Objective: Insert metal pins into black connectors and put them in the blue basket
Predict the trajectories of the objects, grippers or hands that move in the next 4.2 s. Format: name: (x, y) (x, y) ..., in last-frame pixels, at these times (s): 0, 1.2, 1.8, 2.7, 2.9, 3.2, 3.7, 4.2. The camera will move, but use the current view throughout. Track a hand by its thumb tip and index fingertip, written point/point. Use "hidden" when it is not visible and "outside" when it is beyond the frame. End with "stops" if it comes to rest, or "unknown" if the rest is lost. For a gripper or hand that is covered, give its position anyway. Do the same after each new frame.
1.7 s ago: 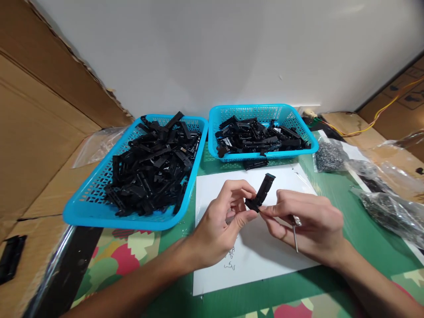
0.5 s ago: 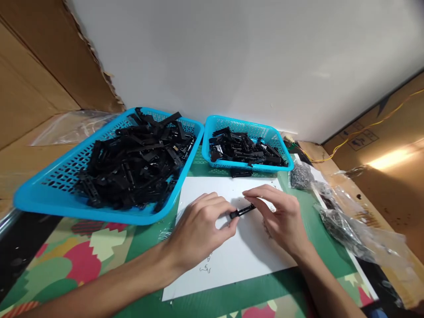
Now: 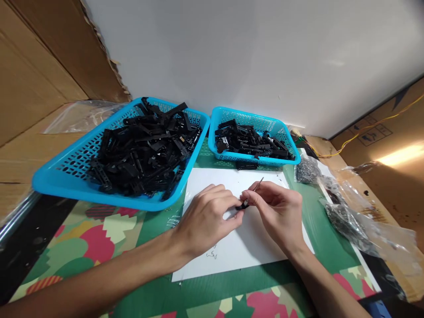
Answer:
black plastic connector: (242, 206) (234, 169) hidden hidden hidden hidden hidden hidden
thin metal pin tool: (257, 185) hidden (243, 193) hidden hidden hidden hidden (269, 181)
left hand: (241, 210)/(240, 213) (234, 185)/(235, 184) (235, 145)/(241, 132) (180, 172)/(172, 176) (164, 182)/(167, 181) (164, 167)/(160, 176) (165, 163)/(162, 160) (245, 185)/(252, 180)
right hand: (245, 192)/(247, 200) (234, 200)/(232, 206) (244, 197)/(245, 205) (250, 195)/(250, 201) (250, 193)/(251, 201) (251, 190)/(251, 198) (251, 190)/(252, 198) (266, 189)/(264, 199)

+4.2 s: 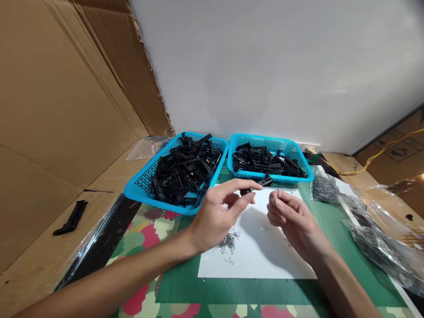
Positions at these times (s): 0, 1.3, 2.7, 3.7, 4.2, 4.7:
black plastic connector: (257, 185) (257, 196) (265, 202) (275, 210) (272, 207) (271, 205)
thin metal pin tool: (278, 193) (290, 197) (273, 218) (283, 228) (286, 226) (291, 233)
left hand: (255, 195)/(261, 191) (259, 205)/(258, 192) (262, 215)/(269, 201) (262, 222)/(278, 212) (263, 220)/(274, 208) (264, 218)/(272, 207)
right hand: (274, 200)/(275, 209) (279, 195)/(280, 202) (272, 212)/(267, 219) (271, 222)/(273, 231) (271, 222)/(272, 224) (276, 220)/(269, 221)

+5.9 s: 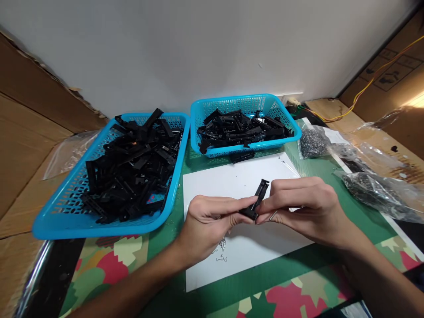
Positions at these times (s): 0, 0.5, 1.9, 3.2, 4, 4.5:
black plastic connector: (258, 199) (249, 194) (245, 195) (245, 182) (237, 183) (243, 185)
thin metal pin tool: (272, 216) (266, 205) hidden hidden (269, 236) (278, 221)
left hand: (251, 216)/(257, 200) (248, 205)/(251, 193) (242, 203)/(242, 197) (242, 197)/(248, 206) (251, 207)/(246, 207) (253, 210)/(252, 210)
right hand: (259, 221)/(258, 221) (258, 198)/(250, 205) (257, 185)/(257, 191) (248, 199)/(243, 199) (253, 210)/(234, 208) (256, 208)/(245, 211)

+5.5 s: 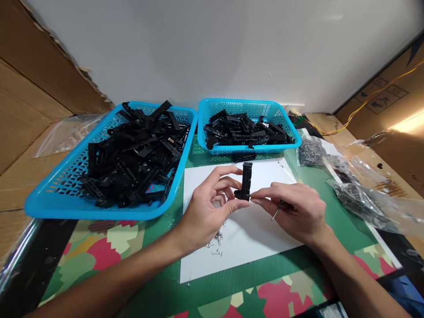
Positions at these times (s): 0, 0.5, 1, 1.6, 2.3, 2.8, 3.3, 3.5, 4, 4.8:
black plastic connector: (245, 183) (249, 185) (248, 183) (250, 183) (250, 185) (252, 186) (255, 188) (256, 187) (253, 188) (246, 190)
thin metal pin tool: (276, 213) (277, 212) (270, 200) (272, 213) (273, 219) (270, 217) (272, 214) (270, 208) (266, 203) (259, 168)
left hand: (251, 203)/(242, 174) (252, 201)/(247, 179) (245, 194)/(249, 177) (249, 198)/(252, 179) (251, 200)/(251, 179) (246, 201)/(253, 182) (247, 196)/(261, 189) (246, 195)/(259, 188) (244, 199)/(250, 191) (242, 197)/(250, 190)
right hand: (257, 197)/(253, 202) (254, 198)/(250, 202) (246, 199)/(246, 200) (251, 200)/(248, 201) (252, 204)/(251, 207) (252, 205)/(251, 210) (254, 201)/(250, 201) (259, 195)/(251, 199) (258, 194)/(249, 196) (248, 176)/(250, 183)

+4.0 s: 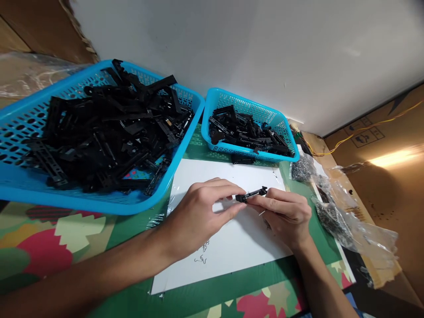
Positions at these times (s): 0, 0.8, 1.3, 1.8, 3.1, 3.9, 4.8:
black plastic connector: (252, 194) (245, 196) (239, 198) (238, 196) hidden hidden hidden
thin metal pin tool: (262, 212) (266, 175) (261, 179) (261, 183) hidden hidden hidden
left hand: (242, 204)/(250, 198) (237, 201)/(248, 196) (238, 203)/(246, 203) (237, 199)/(244, 200) (217, 166)/(229, 181) (223, 175)/(228, 190) (254, 211)/(252, 199)
right hand: (255, 201)/(246, 202) (252, 182)/(252, 189) (247, 187)/(246, 194) (254, 188)/(250, 193) (247, 122)/(246, 128) (252, 128)/(254, 133) (266, 193)/(258, 203)

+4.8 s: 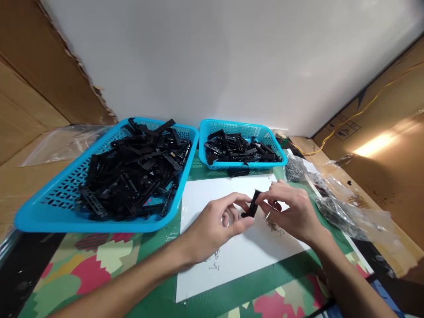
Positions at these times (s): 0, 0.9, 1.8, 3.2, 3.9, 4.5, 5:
black plastic connector: (252, 205) (249, 201) (249, 204) (244, 206) (245, 202) (240, 208) (242, 205)
thin metal pin tool: hidden (290, 239) (267, 229) (269, 204) (257, 207) (261, 185) (259, 182)
left hand: (253, 214)/(252, 206) (252, 205)/(248, 206) (250, 210)/(251, 223) (252, 216)/(252, 209) (247, 214)/(251, 224) (245, 217)/(249, 225) (244, 217)/(246, 221)
right hand: (262, 199)/(258, 208) (288, 231)/(286, 235) (253, 218)/(246, 222) (256, 199)/(262, 206) (254, 206)/(255, 211) (255, 188)/(250, 190) (248, 185)/(248, 194)

